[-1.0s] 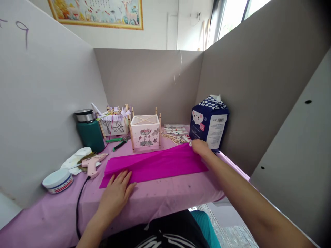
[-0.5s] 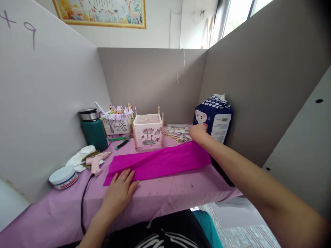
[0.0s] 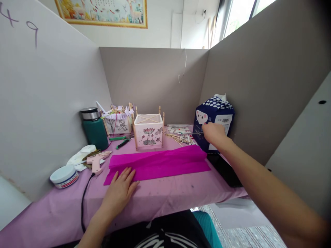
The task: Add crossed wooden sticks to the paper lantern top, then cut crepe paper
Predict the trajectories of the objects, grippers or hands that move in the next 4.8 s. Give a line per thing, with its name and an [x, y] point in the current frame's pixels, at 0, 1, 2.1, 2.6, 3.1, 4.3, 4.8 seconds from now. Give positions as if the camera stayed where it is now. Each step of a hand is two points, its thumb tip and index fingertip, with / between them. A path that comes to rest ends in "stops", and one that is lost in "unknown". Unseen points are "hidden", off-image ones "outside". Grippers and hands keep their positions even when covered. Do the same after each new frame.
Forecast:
magenta crepe paper: [158, 163] [158, 163] [156, 164] [163, 162] [152, 162] [154, 163] [143, 163]
black-handled scissors: [201, 134] [171, 170] [224, 165] [218, 169] [213, 174] [201, 168] [200, 171]
left hand: [136, 182]/[135, 171] [173, 170]/[170, 174] [117, 183]/[128, 176] [114, 177]/[120, 170] [102, 167]/[107, 163] [139, 156]/[139, 155] [139, 155]/[142, 152]
right hand: [205, 133]/[203, 132] [177, 185]/[175, 174] [225, 172]/[223, 159] unknown

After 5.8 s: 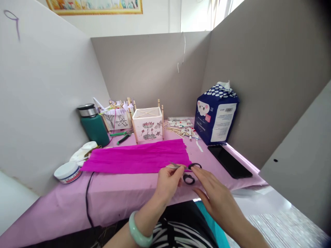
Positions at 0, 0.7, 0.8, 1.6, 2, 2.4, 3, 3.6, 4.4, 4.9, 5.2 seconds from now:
black-handled scissors: [185, 172] [205, 169] [210, 169] [211, 172] [211, 170] [211, 169] [207, 170] [208, 170] [203, 171] stops
left hand: [185, 165]/[186, 173] [204, 169]/[209, 168] [207, 169]/[213, 169] [180, 162]/[180, 162] [181, 163]/[182, 163] [181, 163]/[182, 163] [182, 163]/[182, 164] [183, 169]/[184, 170] [192, 182]/[195, 166] stops
right hand: [197, 186]/[190, 169] [206, 181]/[205, 171] [209, 181]/[209, 171] [219, 175]/[212, 168] [218, 174]/[211, 166] [217, 172]/[210, 166] [214, 172]/[207, 166] [217, 173]/[209, 166] [211, 175]/[203, 168] [208, 178]/[201, 170] [208, 178]/[200, 171]

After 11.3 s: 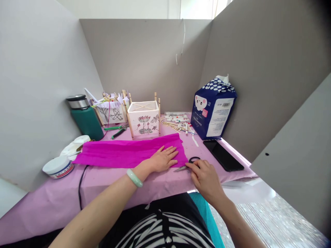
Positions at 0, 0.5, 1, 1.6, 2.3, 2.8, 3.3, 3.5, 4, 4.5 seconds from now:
black-handled scissors: [187, 166] [187, 167] [187, 167] [192, 168] [197, 170] [190, 180] [189, 178] [195, 171] [200, 175] [201, 174]
right hand: [193, 170]/[185, 164] [193, 171]/[185, 165] [193, 172]/[185, 166] [198, 172]/[191, 165] [205, 170]/[196, 166] [197, 186]/[185, 179] [187, 192]/[185, 173] [196, 180]/[192, 164] [209, 183]/[198, 174] [212, 180]/[200, 176]

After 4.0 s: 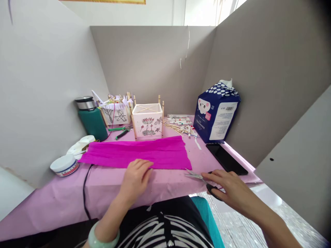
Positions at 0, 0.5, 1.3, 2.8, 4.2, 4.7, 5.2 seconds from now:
black-handled scissors: [203, 178] [204, 177] [204, 174] [190, 171] stops
left hand: [150, 169]/[154, 165] [170, 178]/[173, 166] [171, 181]/[174, 167] [171, 181]/[174, 167] unknown
right hand: [212, 187]/[201, 177] [216, 184]/[203, 179] [214, 179]/[201, 172] [198, 176]/[190, 172] [199, 174]/[187, 172] stops

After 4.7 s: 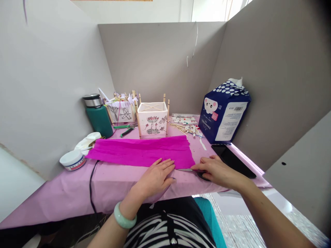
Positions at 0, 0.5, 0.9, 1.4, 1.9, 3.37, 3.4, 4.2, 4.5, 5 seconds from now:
right hand: [204, 174]/[192, 173] [204, 174]/[192, 172] [200, 174]/[188, 170] [201, 173]/[189, 170] [202, 173]/[190, 170] [200, 172]/[187, 170] [200, 173]/[187, 170] [198, 172]/[185, 168] stops

